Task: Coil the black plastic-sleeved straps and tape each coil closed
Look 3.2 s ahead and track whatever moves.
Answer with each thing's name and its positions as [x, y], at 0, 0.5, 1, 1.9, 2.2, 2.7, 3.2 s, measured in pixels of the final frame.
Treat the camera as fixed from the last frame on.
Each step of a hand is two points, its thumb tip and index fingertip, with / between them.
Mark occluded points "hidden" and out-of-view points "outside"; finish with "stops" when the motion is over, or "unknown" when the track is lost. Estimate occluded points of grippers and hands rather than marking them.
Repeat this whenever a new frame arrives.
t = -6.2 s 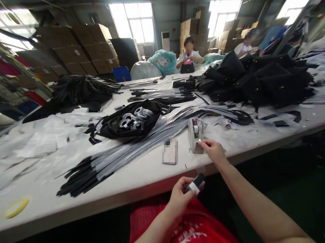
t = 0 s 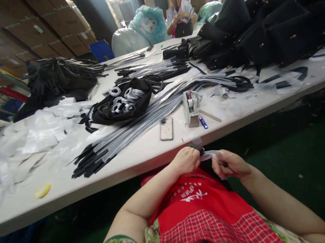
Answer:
black plastic-sleeved strap: [206, 155] [205, 150] [213, 143] [205, 131] [205, 124] [205, 132] [195, 136]
left hand: [200, 158]/[203, 151] [204, 144]/[206, 156] unknown
right hand: [215, 153]/[216, 173] [207, 156]/[200, 146] [221, 138]/[217, 143] [210, 144]/[204, 137] [215, 135]/[210, 136] [215, 139]/[216, 147] [206, 131]/[204, 140]

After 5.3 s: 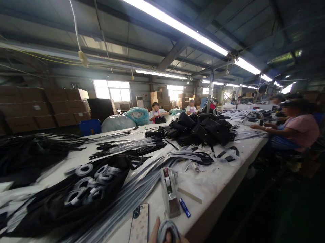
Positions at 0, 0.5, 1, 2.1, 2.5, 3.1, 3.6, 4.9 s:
white paper strip: hidden hidden hidden hidden hidden hidden [187, 189] outside

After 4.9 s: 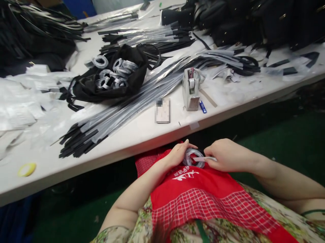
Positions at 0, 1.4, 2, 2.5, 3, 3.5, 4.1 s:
black plastic-sleeved strap: [193, 159] [195, 161] [197, 158] [193, 151] [189, 145] [189, 146] [181, 136]
white paper strip: [204, 159] [196, 149] [197, 150] [193, 148] [189, 146] [188, 146] [181, 136]
left hand: [189, 140]/[198, 150] [194, 151]/[193, 155] [194, 153]/[191, 148] unknown
right hand: [205, 158]/[212, 163] [196, 144]/[195, 151] [196, 150]/[194, 150] unknown

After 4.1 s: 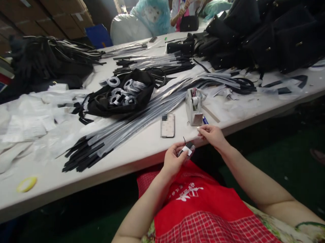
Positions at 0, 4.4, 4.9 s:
left hand: [190, 150]/[185, 145] [161, 147]/[154, 143] unknown
right hand: [196, 129]/[199, 132] [195, 138]/[181, 143] unknown

